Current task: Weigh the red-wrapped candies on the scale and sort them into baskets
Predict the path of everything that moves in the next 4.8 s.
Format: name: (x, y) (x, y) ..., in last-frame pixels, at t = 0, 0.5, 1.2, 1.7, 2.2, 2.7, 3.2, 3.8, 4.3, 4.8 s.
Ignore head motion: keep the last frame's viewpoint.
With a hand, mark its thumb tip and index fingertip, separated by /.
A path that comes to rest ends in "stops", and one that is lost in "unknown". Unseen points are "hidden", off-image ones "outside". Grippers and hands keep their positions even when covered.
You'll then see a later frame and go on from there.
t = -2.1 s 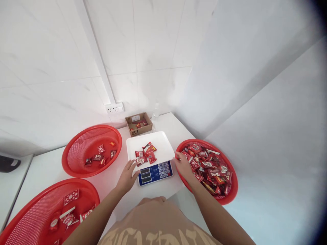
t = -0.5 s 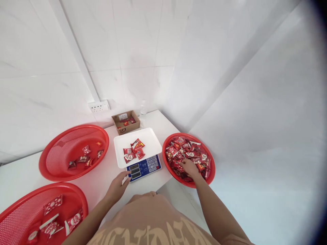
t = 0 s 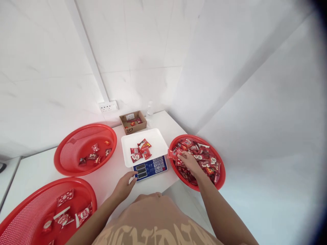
red plastic mesh basket: (85, 150) (85, 150) (86, 149) (90, 154) (93, 159) (93, 166) (90, 164) (87, 158) stops
red plastic mesh basket: (49, 218) (49, 218) (49, 218) (29, 234) (2, 243) outside outside stops
red patterned candy packet: (172, 155) (154, 156) (147, 154) stops
left hand: (135, 178)/(137, 173) (132, 178)/(135, 173) (110, 165)/(106, 157) (100, 182)/(99, 171) (66, 201)/(79, 183) (66, 194)/(75, 177) (105, 184)/(106, 176) (134, 162)/(134, 152) (140, 160)/(144, 153) (135, 154)/(134, 147)
right hand: (178, 155)/(178, 156) (153, 150)/(153, 149) (169, 170)/(173, 161) (171, 170)/(172, 160) stops

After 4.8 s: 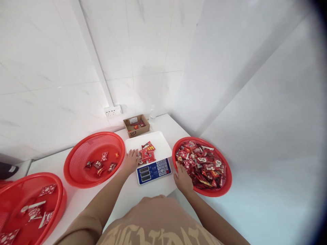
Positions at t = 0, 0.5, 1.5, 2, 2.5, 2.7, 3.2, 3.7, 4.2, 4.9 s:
red candy packet with white logo: (139, 161) (137, 160) (138, 180) (138, 180) (138, 180) (139, 180) (141, 179) hidden hidden hidden
small red and white candy: hidden hidden hidden hidden (192, 157) (168, 158) (149, 161) hidden hidden hidden
left hand: (139, 157)/(138, 150) (136, 157)/(135, 153) (137, 177)/(137, 174) (137, 176)/(139, 174) (136, 176)/(137, 173) (137, 176)/(139, 174) (140, 177)/(140, 176) (154, 165)/(154, 154) (152, 161)/(152, 150) (146, 168)/(146, 157)
right hand: (177, 174)/(176, 163) (177, 174)/(176, 163) (190, 159)/(194, 155) unknown

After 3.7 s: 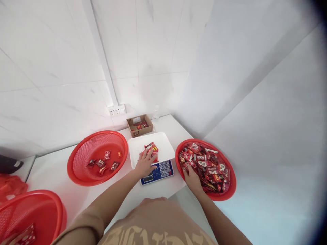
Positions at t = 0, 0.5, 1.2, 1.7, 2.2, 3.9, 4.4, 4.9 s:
red plastic mesh basket: (98, 158) (98, 158) (98, 158) (98, 158) (98, 158) hidden hidden (29, 227)
red plastic mesh basket: (28, 222) (28, 222) (28, 222) (28, 222) (28, 222) (28, 222) (28, 195) (27, 187)
left hand: (156, 166)/(157, 155) (155, 162)/(155, 151) (149, 169)/(148, 158) (128, 183)/(128, 184) (131, 182)/(125, 192) unknown

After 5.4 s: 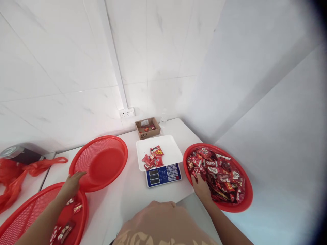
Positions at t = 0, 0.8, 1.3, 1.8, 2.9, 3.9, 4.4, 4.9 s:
red plastic mesh basket: (99, 163) (110, 155) stops
red patterned candy packet: (159, 162) (159, 162) (159, 162) (159, 162) (157, 153) (134, 157) (118, 160) (118, 160)
red candy packet with white logo: (149, 164) (149, 164) (148, 161) (148, 157) (120, 167) hidden hidden hidden
small red and white candy: hidden hidden hidden (149, 152) (107, 149) stops
red and yellow candy packet: (157, 151) (157, 151) (157, 151) (157, 151) (160, 151) (130, 157) (107, 161) (107, 161)
left hand: (80, 181)/(89, 174) (143, 163)/(141, 153) (161, 162)/(159, 152) (149, 150)/(151, 148) (161, 156)/(159, 148) (123, 155)/(113, 148) (141, 165)/(139, 158) (144, 168)/(142, 162)
right hand: (193, 176)/(194, 174) (193, 176)/(193, 174) (193, 176)/(193, 174) (193, 176)/(193, 174) (193, 176)/(192, 174) (195, 172)/(195, 170) (194, 168)/(193, 166) (168, 150)/(167, 151)

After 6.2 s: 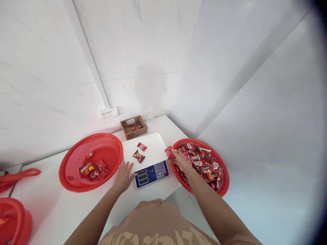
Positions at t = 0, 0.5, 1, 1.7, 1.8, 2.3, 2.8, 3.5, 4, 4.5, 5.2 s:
plain red candy packet: (169, 152) (142, 157) stops
small orange-red candy: (171, 156) (155, 155) (150, 156) (150, 156) (150, 156) (150, 156) (151, 154) (153, 151) (151, 150) stops
red candy packet with white dots: hidden hidden hidden (192, 167) (195, 167) (162, 157) (149, 158) (148, 158) (145, 160) (148, 162) (148, 162)
left hand: (135, 173)/(133, 164) (123, 175)/(123, 167) (121, 177)/(121, 168) (120, 177)/(121, 171) (119, 177)/(120, 171) (121, 176)/(122, 171) (128, 178)/(129, 172) (145, 173)/(146, 160) (141, 159)/(136, 149) (129, 165)/(125, 155) (122, 191)/(119, 179)
right hand: (172, 149)/(170, 151) (154, 153)/(154, 154) (169, 155)/(168, 150) (187, 168)/(188, 166) (190, 167)/(192, 167) (157, 161)/(159, 160) (149, 162)/(149, 156) (152, 152)/(149, 149) (150, 161)/(147, 153) (164, 160)/(162, 154) (177, 175)/(176, 169)

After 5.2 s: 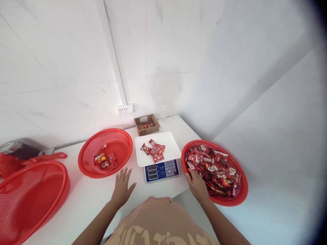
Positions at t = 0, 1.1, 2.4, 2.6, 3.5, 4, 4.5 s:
red plastic mesh basket: (30, 200) (28, 195) (108, 149) stops
red plastic mesh basket: (105, 153) (84, 209) (51, 206) stops
dark red and gold candy: (146, 148) (146, 148) (146, 148) (146, 148) (135, 144) (108, 152) (108, 152)
plain red candy packet: (153, 152) (153, 152) (153, 152) (153, 152) (137, 145) (125, 151) (125, 151)
left hand: (134, 181)/(131, 169) (62, 191)/(59, 185) (130, 158)/(128, 152) (147, 159)/(145, 148) (138, 147)/(137, 141) (157, 158)/(154, 144) (161, 151)/(162, 149)

